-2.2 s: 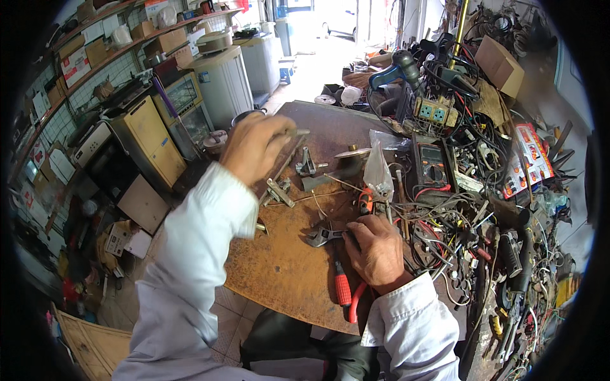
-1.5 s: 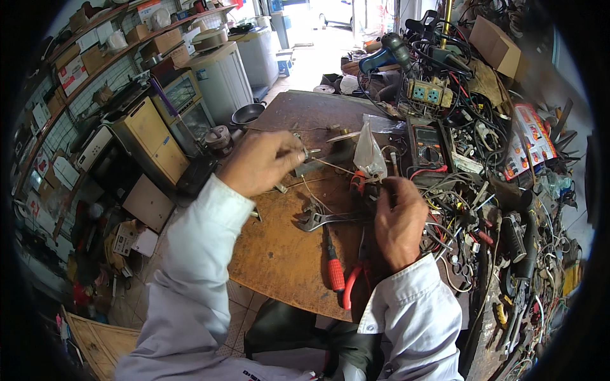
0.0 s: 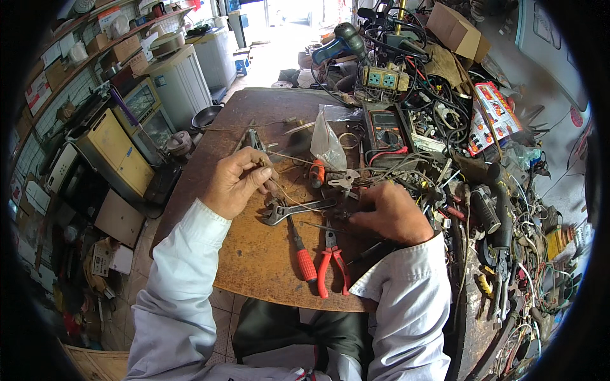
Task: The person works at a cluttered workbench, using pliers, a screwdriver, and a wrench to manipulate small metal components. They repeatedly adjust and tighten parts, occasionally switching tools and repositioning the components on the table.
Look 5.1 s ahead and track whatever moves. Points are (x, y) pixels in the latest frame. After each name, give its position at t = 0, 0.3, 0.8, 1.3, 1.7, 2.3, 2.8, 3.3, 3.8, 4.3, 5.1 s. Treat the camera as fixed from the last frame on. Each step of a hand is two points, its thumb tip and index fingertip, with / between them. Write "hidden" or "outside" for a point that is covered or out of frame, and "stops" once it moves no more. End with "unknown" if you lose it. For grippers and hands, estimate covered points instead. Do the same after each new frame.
metal valve assembly with copper tube: (343, 198) (326, 197) (328, 192) (323, 193) (329, 193) (337, 202) (335, 197) (333, 198) (344, 180) (338, 187) (335, 184)
long thin dark wire: (362, 197) (360, 171) (342, 148) (484, 140) (275, 117) (265, 126) (263, 124) (270, 118) stops
left hand: (268, 169)/(268, 168) (253, 160)/(258, 156) (248, 153)/(254, 153) (252, 152)/(256, 157) (256, 160)/(257, 165) (262, 164)/(259, 165) (263, 160)/(263, 162) (257, 157)/(265, 153) (250, 151)/(260, 141) (311, 206)/(314, 186) (295, 180)/(295, 163)
right hand: (357, 219)/(360, 209) (363, 182)/(372, 169) (353, 150)/(351, 139) (509, 141)/(508, 136) (389, 77)/(390, 79) (326, 96)/(325, 99) (350, 106)/(348, 114) (346, 202)/(351, 188) (337, 197)/(331, 185) (325, 211)/(325, 185) (326, 207)/(323, 193)

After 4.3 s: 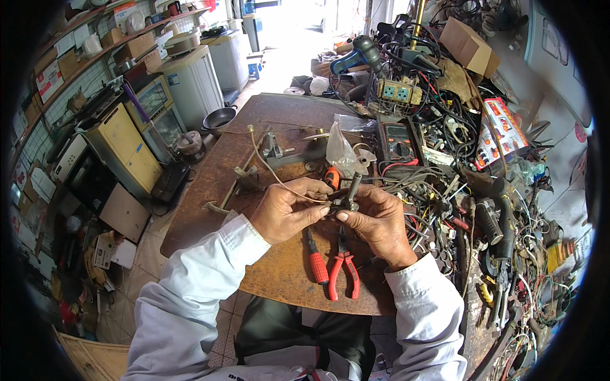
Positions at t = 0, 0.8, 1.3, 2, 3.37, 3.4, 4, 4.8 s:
metal valve assembly with copper tube: (351, 195) (347, 191) (337, 192) (355, 180) (354, 191) (354, 191) (360, 190) (370, 185)
left hand: (326, 212)/(330, 193) (313, 186)/(312, 170) (326, 218)/(331, 205) (318, 204)/(290, 199) (314, 210)/(301, 201) (314, 209)/(300, 201) (303, 207)/(290, 195) (295, 200)/(289, 190)
right hand: (339, 216)/(341, 192) (340, 213)/(337, 199) (348, 204)/(336, 205) (354, 200)/(346, 194) (344, 209)/(340, 206) (344, 208)/(341, 206) (351, 207)/(348, 205) (363, 206)/(365, 201)

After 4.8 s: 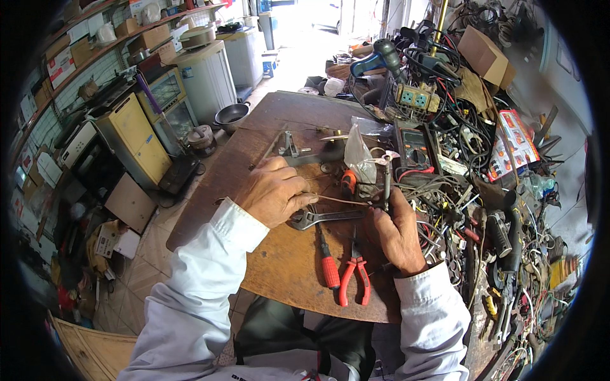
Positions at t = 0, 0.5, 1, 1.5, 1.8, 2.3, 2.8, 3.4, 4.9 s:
adjustable wrench: (326, 217) (326, 217) (326, 217) (326, 217) (326, 217) (326, 217) hidden hidden (304, 216)
metal valve assembly with copper tube: (386, 190) (390, 188) (390, 188) (392, 185) (392, 185) (381, 185) (349, 198) (342, 191) (283, 163)
left hand: (309, 201)/(303, 191) (310, 201)/(303, 194) (316, 208)/(302, 196) (302, 194)/(295, 186) (295, 192)/(296, 183) (300, 187)/(292, 135) (338, 204)/(344, 173) (325, 181)/(348, 184) (280, 144)/(290, 159)
right hand: (378, 211)/(380, 206) (383, 208)/(381, 201) (383, 207)/(379, 200) (384, 205)/(381, 198) (384, 203)/(381, 200) (392, 187)/(368, 200) (383, 190)/(343, 214) (370, 192)/(331, 209) (326, 220)/(327, 211)

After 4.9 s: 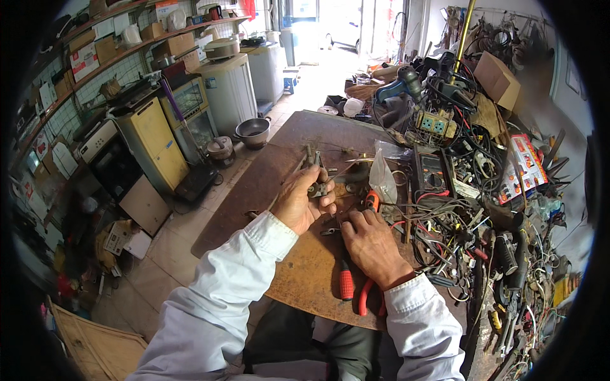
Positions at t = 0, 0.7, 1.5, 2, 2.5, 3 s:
adjustable wrench: (331, 231) (345, 231) (345, 238) stops
metal valve assembly with copper tube: (315, 181) (329, 195) (333, 198) stops
left hand: (313, 164)/(322, 178) (328, 177)/(339, 193) (332, 175)/(331, 206) (336, 176)/(334, 209) stops
right hand: (350, 236)/(350, 229) (348, 225)/(343, 239) (344, 233)/(337, 236) (343, 236)/(335, 240) (342, 237)/(338, 248) (339, 238)/(335, 241)

